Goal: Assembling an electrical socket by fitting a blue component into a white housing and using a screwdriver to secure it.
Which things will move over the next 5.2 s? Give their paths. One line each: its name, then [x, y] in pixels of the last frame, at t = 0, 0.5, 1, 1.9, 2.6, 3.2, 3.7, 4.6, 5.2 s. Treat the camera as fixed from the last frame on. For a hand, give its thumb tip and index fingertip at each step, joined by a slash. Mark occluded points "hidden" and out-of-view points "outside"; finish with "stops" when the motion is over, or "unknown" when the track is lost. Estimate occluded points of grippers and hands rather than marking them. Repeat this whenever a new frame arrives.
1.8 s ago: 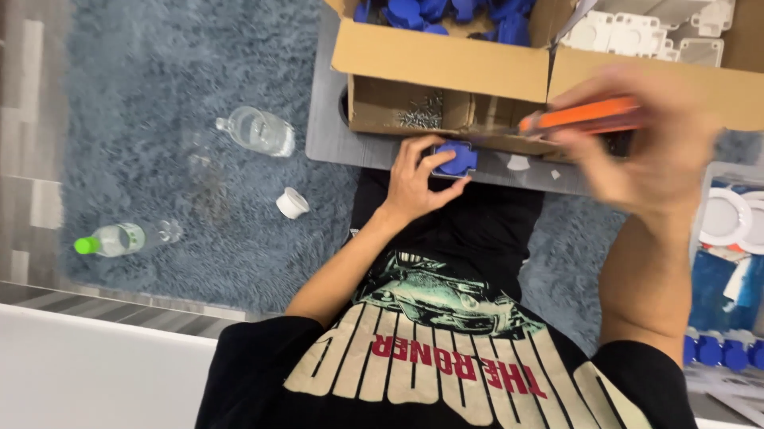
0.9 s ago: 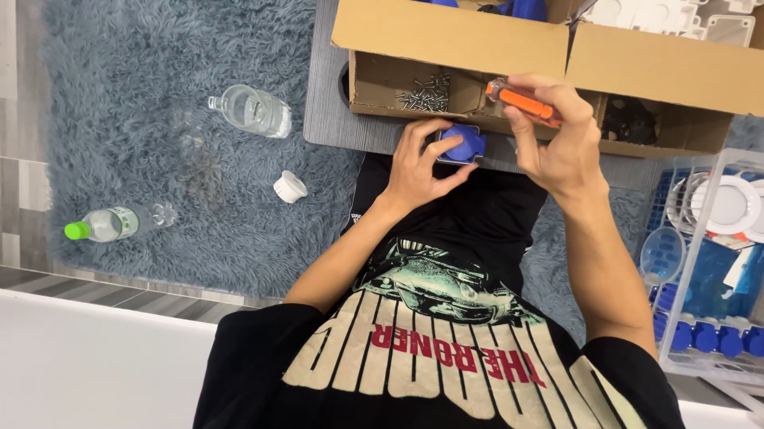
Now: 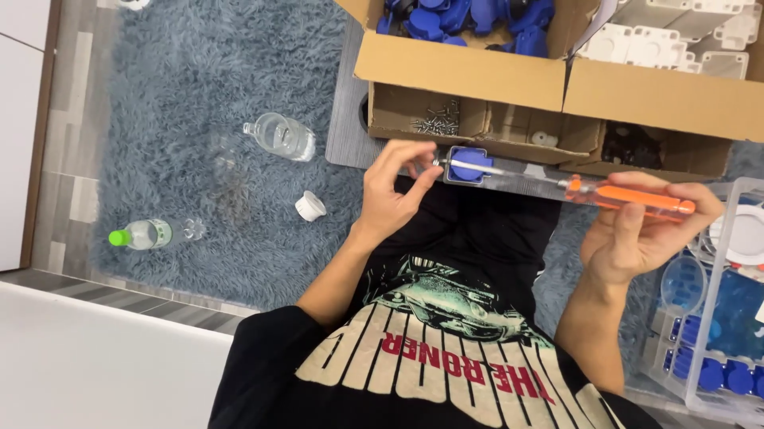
orange-handled screwdriver: [585, 191] [579, 193] [578, 192] [580, 194] [623, 177] [587, 155] [555, 165] [541, 170] [543, 170]
small metal screw: [438, 162] [435, 173] [436, 171] [440, 177] [460, 181] [493, 168] [484, 177] hidden hidden
left hand: [439, 172]/[435, 154] [433, 178]/[434, 167] [428, 178]/[422, 169] [435, 185]/[427, 178] [454, 192]/[450, 188] [481, 186]/[477, 162] [477, 184]/[473, 164] stops
right hand: [627, 201]/[672, 196] [626, 203]/[666, 192] [624, 202]/[661, 193] [617, 206]/[665, 189] [659, 184]/[738, 152] [585, 159]/[672, 124] [554, 174]/[605, 128] [502, 174]/[558, 125] [520, 172]/[555, 128]

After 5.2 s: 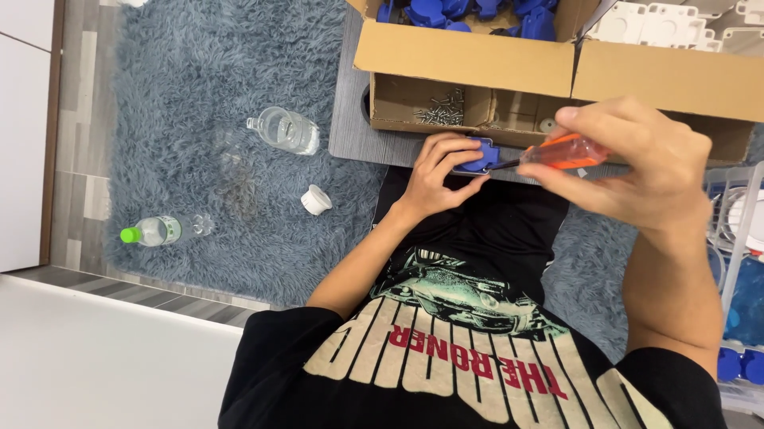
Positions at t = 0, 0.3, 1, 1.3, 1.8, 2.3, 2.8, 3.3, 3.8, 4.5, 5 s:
orange-handled screwdriver: [552, 155] [553, 160] [552, 152] [550, 149] [548, 155] [549, 157] [549, 160] [541, 170] [546, 166] [539, 169] [539, 165]
right hand: [529, 158]/[564, 110] [505, 160]/[569, 104] [504, 154]/[558, 103] [539, 155]/[554, 95] [519, 157]/[552, 106] [570, 177]/[546, 99] [514, 156]/[549, 120] [556, 188]/[537, 136] [519, 164]/[543, 118] [520, 174]/[531, 135] [528, 185]/[541, 136]

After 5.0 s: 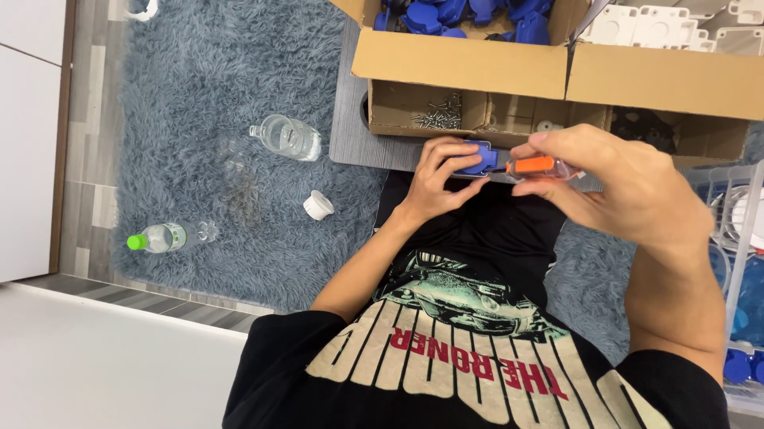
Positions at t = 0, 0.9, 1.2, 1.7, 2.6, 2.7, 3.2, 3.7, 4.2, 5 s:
orange-handled screwdriver: [535, 167] [525, 126] [503, 118] [557, 138] [583, 184] [584, 185] [600, 186] [618, 180] [593, 180] [528, 198]
small metal screw: hidden hidden hidden [448, 102] [444, 162] [447, 163] [464, 162] [476, 158] [455, 159] hidden
left hand: [484, 177]/[478, 159] [483, 174]/[477, 157] [487, 172]/[481, 154] [484, 179]/[473, 157] [443, 172]/[448, 157] [444, 173]/[449, 159] [445, 99]/[451, 84] [452, 151]/[454, 138] [451, 162]/[453, 150] [467, 217]/[469, 184]
right hand: [525, 187]/[535, 139] [535, 131]/[578, 127] [508, 124]/[540, 113] [584, 146]/[631, 150] [628, 192]/[669, 187] [630, 194]/[671, 189] [650, 196]/[692, 189] [671, 192]/[706, 178] [646, 191]/[690, 180] [545, 202]/[594, 177]

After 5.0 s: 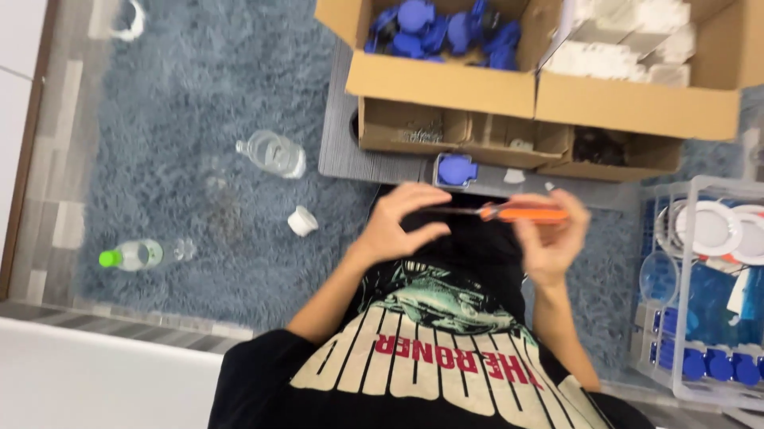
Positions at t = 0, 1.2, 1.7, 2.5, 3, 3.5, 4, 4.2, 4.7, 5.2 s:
orange-handled screwdriver: [501, 212] [407, 172] [440, 174] [450, 183] [455, 188] [471, 191] [476, 195] [472, 196] [471, 188] [470, 182]
blue socket in white housing: [455, 170] [460, 177] [459, 176] [458, 188] stops
left hand: [447, 230]/[448, 199] [421, 177]/[382, 149] [452, 199]/[441, 153] [468, 199]/[480, 165] [470, 203]/[485, 172] [475, 199]/[496, 176] [477, 194]/[502, 172] [488, 214]/[500, 174] [484, 199]/[498, 167] [481, 193]/[494, 160]
right hand: [516, 216]/[558, 192] [446, 201]/[475, 177] [451, 196]/[475, 175] [451, 203]/[474, 185] stops

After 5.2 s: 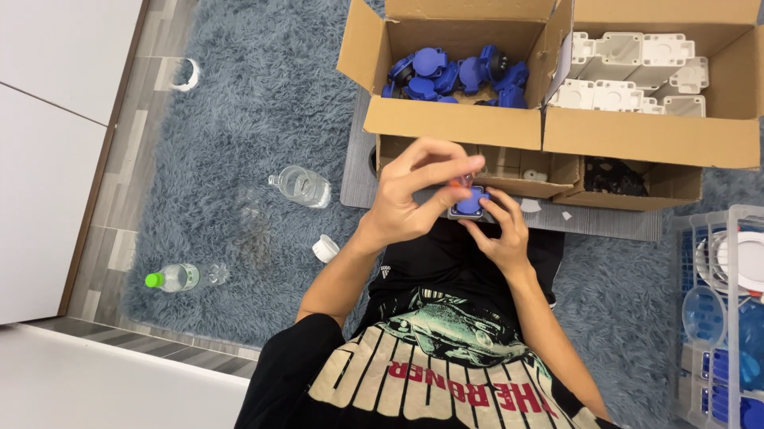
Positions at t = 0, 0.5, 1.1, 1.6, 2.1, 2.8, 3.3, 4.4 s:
orange-handled screwdriver: [460, 184] [463, 185] [460, 185] [457, 187] [457, 183] [464, 181] [460, 182] [419, 174]
left hand: [471, 194]/[479, 163] [461, 184]/[480, 159] [469, 193]/[482, 160] [474, 196]/[478, 160] [471, 195]/[476, 158] [459, 181]/[479, 152] [467, 187]/[480, 158] [443, 194]/[420, 150]

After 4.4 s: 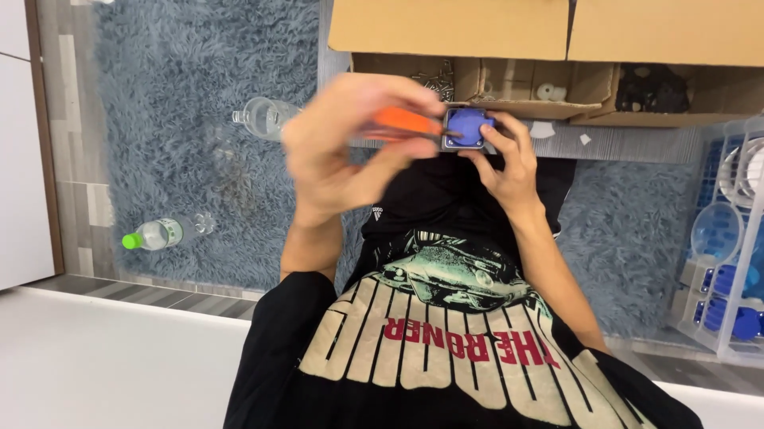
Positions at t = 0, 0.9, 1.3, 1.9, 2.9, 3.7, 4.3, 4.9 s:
orange-handled screwdriver: [403, 124] [396, 86] [374, 169] [399, 188] [399, 194] [355, 153] [368, 132] [398, 104]
small metal screw: hidden hidden [476, 120] [496, 172] [485, 180] [437, 133] [435, 134] hidden
left hand: [438, 145]/[401, 94] [418, 90]/[379, 78] [386, 187]/[298, 192] [407, 209]/[327, 179] [409, 217]/[328, 180] [371, 173]/[273, 148] [392, 150]/[312, 108] [432, 124]/[376, 69]
right hand: [463, 149]/[485, 128] [462, 151]/[484, 128] [473, 167]/[500, 132] [506, 167]/[507, 157] [488, 178]/[496, 168] [439, 155]/[444, 151] [451, 153]/[463, 159] [456, 154]/[474, 163]

